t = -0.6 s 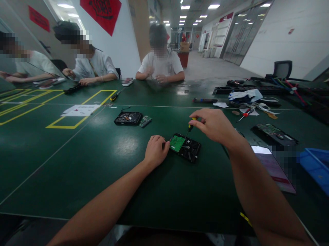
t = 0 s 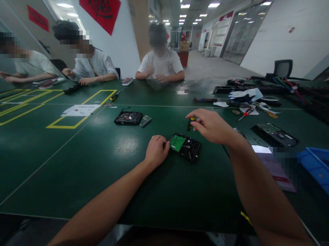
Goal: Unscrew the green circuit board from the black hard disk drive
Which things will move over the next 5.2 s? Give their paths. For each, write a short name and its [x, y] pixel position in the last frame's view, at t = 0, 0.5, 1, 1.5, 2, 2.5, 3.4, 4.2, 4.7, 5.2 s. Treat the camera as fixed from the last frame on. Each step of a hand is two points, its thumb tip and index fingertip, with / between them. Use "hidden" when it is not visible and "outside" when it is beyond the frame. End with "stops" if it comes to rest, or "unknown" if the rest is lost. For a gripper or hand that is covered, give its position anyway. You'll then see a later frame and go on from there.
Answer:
right hand: [200, 124]/[193, 120] [197, 123]/[201, 122] [197, 124]/[197, 123] [199, 124]/[197, 120] [201, 121]/[195, 120] [196, 121]/[200, 121] [198, 120]/[201, 123] [196, 122]/[202, 123] [202, 121]/[195, 118] [197, 124]/[198, 122]

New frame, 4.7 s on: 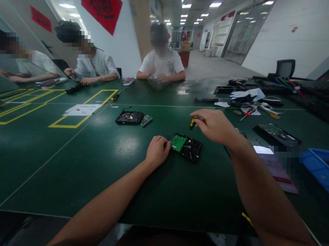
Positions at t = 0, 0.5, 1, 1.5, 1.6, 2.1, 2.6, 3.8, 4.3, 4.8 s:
right hand: [203, 121]/[196, 118] [198, 124]/[199, 122] [197, 123]/[198, 123] [198, 122]/[198, 123] [198, 122]/[197, 122] [199, 122]/[199, 122] [202, 123]/[198, 121] [204, 122]/[196, 118] [198, 121]/[200, 124] [204, 123]/[196, 120]

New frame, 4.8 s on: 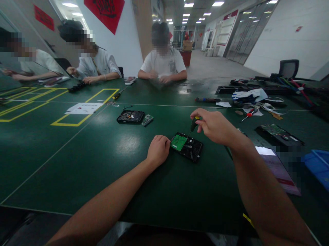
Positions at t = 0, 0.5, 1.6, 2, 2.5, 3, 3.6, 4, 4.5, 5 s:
right hand: [205, 123]/[197, 120] [201, 121]/[201, 121] [203, 124]/[195, 120] [205, 122]/[195, 121] [200, 123]/[199, 121] [202, 121]/[196, 119] [200, 122]/[197, 120] [202, 124]/[194, 120] [202, 125]/[191, 123] [199, 122]/[194, 118]

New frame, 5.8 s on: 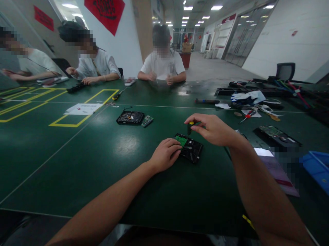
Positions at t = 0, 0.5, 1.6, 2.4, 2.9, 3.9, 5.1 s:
right hand: [200, 128]/[192, 127] [204, 122]/[198, 119] [202, 125]/[198, 124] [200, 125]/[203, 123] [197, 126]/[201, 125] [201, 123]/[196, 122] [201, 124]/[197, 122]

